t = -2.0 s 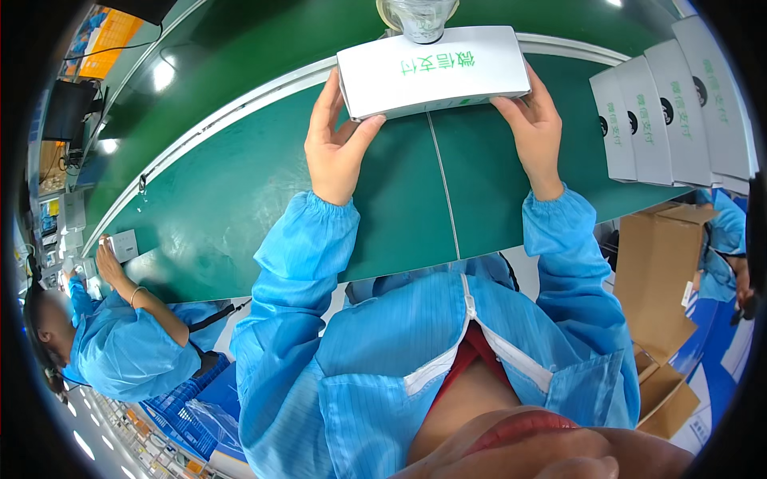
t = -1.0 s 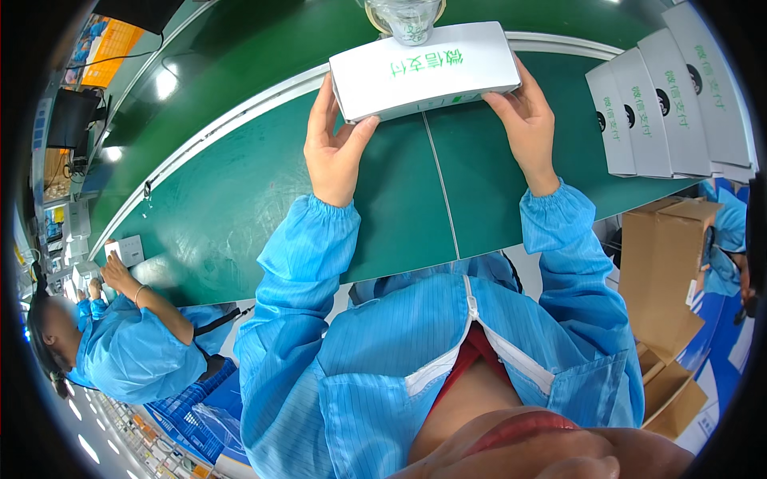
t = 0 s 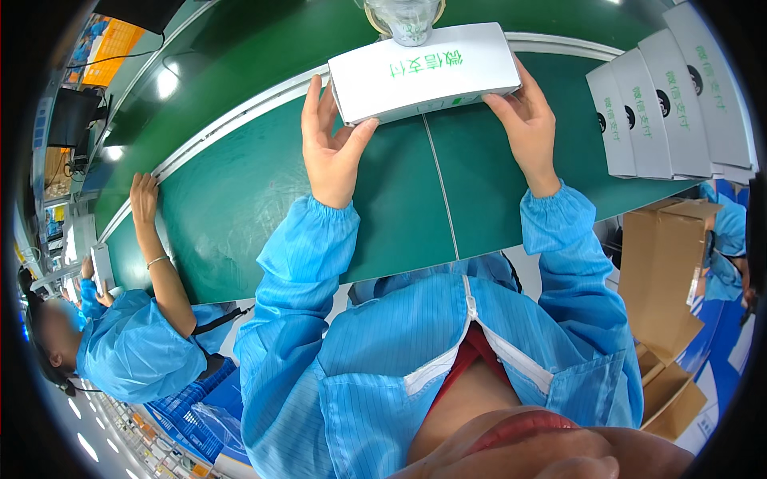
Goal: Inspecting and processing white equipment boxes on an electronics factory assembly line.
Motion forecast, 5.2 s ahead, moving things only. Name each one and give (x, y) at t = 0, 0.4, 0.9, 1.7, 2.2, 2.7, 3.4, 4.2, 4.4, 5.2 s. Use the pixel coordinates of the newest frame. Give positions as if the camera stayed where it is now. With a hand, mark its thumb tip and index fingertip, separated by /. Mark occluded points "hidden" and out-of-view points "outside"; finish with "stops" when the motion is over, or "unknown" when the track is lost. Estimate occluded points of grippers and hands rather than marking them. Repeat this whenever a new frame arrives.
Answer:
white box with green print: (423, 72) (423, 72) (423, 72) (425, 73) (333, 155) (120, 248) stops
white box with green print: (714, 86) (714, 86) (714, 86) (714, 86) (714, 86) (657, 67) (568, 58) (414, 98) (419, 76) (429, 75)

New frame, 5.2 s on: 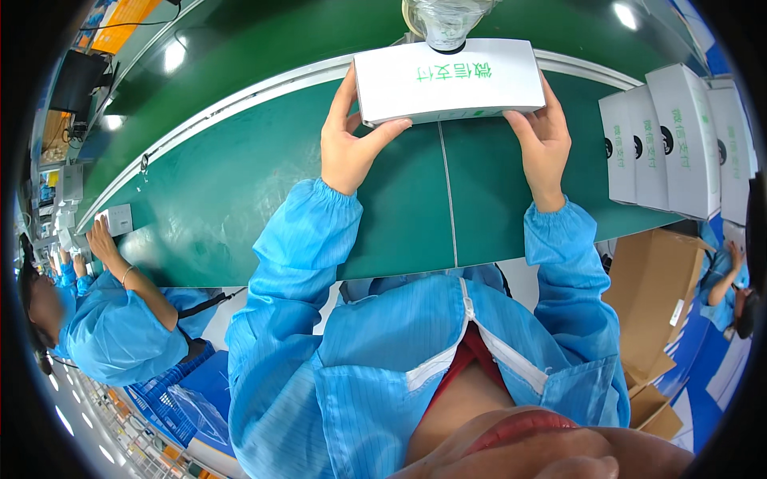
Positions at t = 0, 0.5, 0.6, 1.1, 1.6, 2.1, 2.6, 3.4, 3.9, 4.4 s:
white box with green print: (448, 81) (450, 83) (450, 82) (446, 78) (443, 76) (442, 76) (441, 74) (438, 75) (409, 83) (116, 223)
left hand: (407, 125)/(359, 66) (409, 126)/(362, 69) (407, 125)/(361, 68) (404, 122)/(357, 66) (402, 120)/(355, 65) (402, 119)/(355, 64) (401, 119)/(354, 63) (402, 119)/(355, 65) (384, 132)/(345, 76) (253, 206)/(217, 168)
right hand: (505, 113)/(532, 73) (510, 114)/(534, 76) (510, 113)/(535, 75) (509, 110)/(533, 73) (508, 110)/(532, 71) (509, 109)/(532, 72) (508, 109)/(531, 71) (508, 108)/(529, 71) (504, 124)/(517, 81) (702, 212)/(719, 202)

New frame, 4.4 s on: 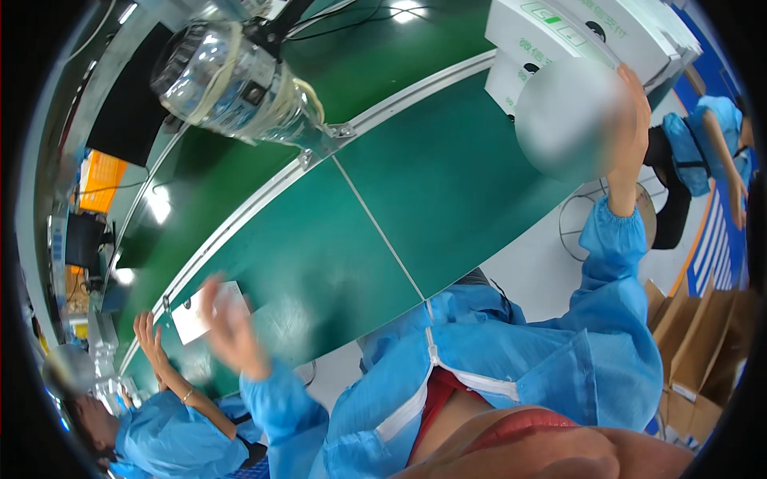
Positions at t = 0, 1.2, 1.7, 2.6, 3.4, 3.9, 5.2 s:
white box with green print: (557, 42) (333, 188) (350, 163) (350, 157) stops
left hand: (244, 306)/(212, 286) (309, 238)/(284, 215) (319, 215)/(286, 190) (316, 213)/(279, 187) (314, 213)/(276, 188) (314, 211)/(270, 189) (314, 210)/(270, 188)
right hand: (614, 99)/(621, 73) (383, 189)/(377, 145) (393, 164)/(397, 121) (395, 157)/(398, 115) stops

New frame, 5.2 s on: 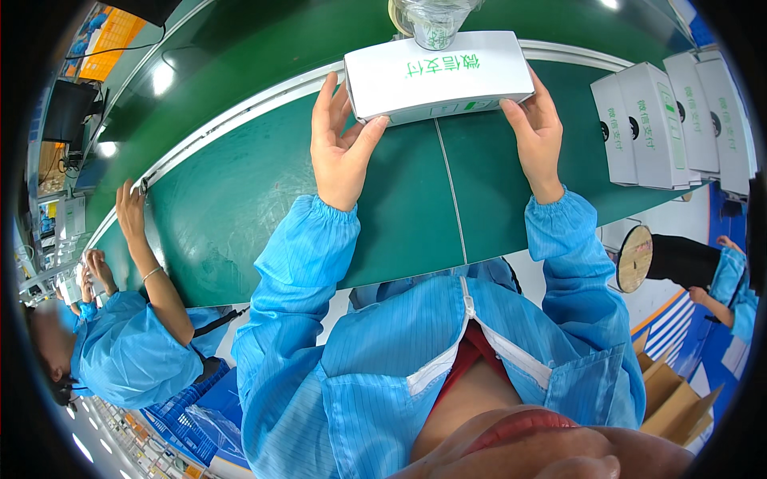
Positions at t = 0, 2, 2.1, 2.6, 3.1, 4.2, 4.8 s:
white box with green print: (437, 77) (119, 250) stops
white box with green print: (652, 126) (652, 126) (652, 126) (652, 126) (652, 126) (646, 120) (472, 115)
left hand: (386, 122)/(333, 75) (283, 230)/(274, 190) (292, 226)/(282, 185) (341, 191)/(326, 132) (359, 200)/(343, 126) (640, 148)/(610, 130) (432, 158)/(401, 83)
right hand: (504, 102)/(522, 64) (647, 226)/(657, 153) (643, 218)/(650, 147) (651, 212)/(666, 152) (647, 232)/(671, 179) (659, 196)/(674, 185) (520, 151)/(542, 96)

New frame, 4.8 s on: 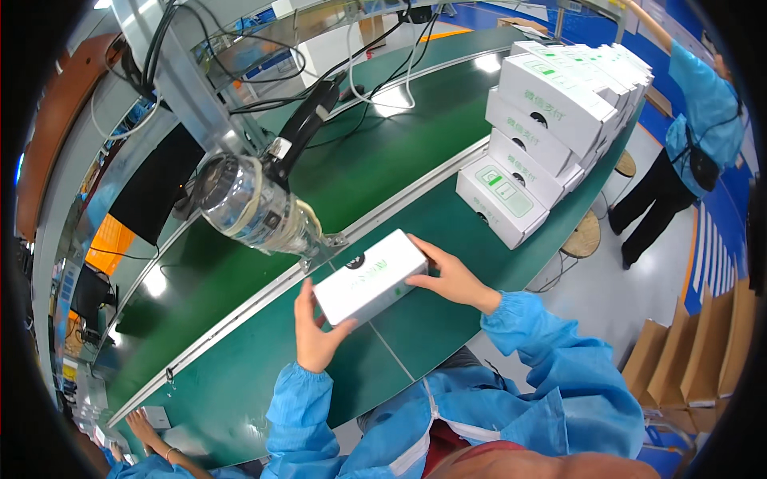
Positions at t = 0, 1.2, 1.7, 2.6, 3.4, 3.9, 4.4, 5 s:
white box with green print: (370, 279) (335, 270) (333, 269) (332, 268) (344, 266) stops
left hand: (353, 321)/(315, 281) (327, 317)/(278, 287) (324, 315)/(273, 286) stops
right hand: (409, 285)/(410, 235) (383, 269)/(383, 227) stops

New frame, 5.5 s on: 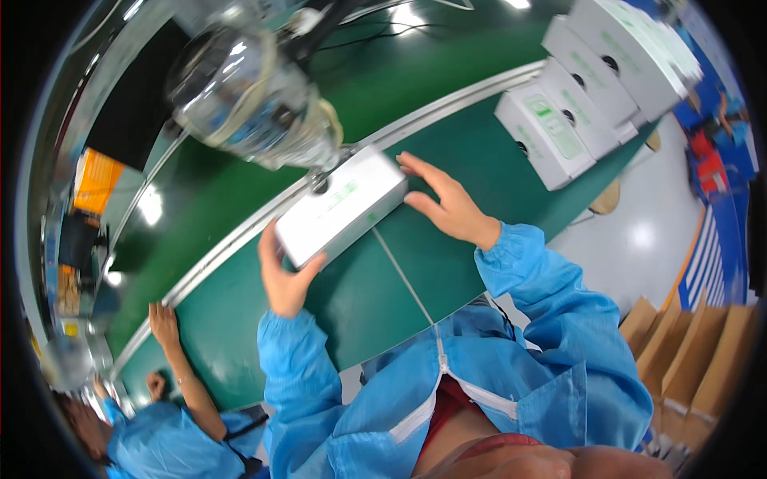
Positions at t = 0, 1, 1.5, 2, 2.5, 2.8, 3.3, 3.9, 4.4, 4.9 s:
white box with green print: (340, 207) (147, 359) stops
white box with green print: (543, 134) (500, 160) (403, 168) (376, 196) (362, 189) (354, 187) stops
left hand: (322, 258)/(276, 220) (415, 202)/(414, 182) (373, 224)/(330, 187) (343, 248)/(305, 211) (333, 242)/(292, 210) (328, 241)/(287, 211) (326, 245)/(290, 214) (325, 242)/(287, 213) (320, 242)/(277, 215) (320, 241)/(277, 214)
right hand: (408, 203)/(407, 159) (559, 155)/(569, 134) (468, 178)/(466, 148) (441, 199)/(436, 165) (421, 190)/(421, 146) (413, 190)/(413, 146) (422, 189)/(423, 149) stops

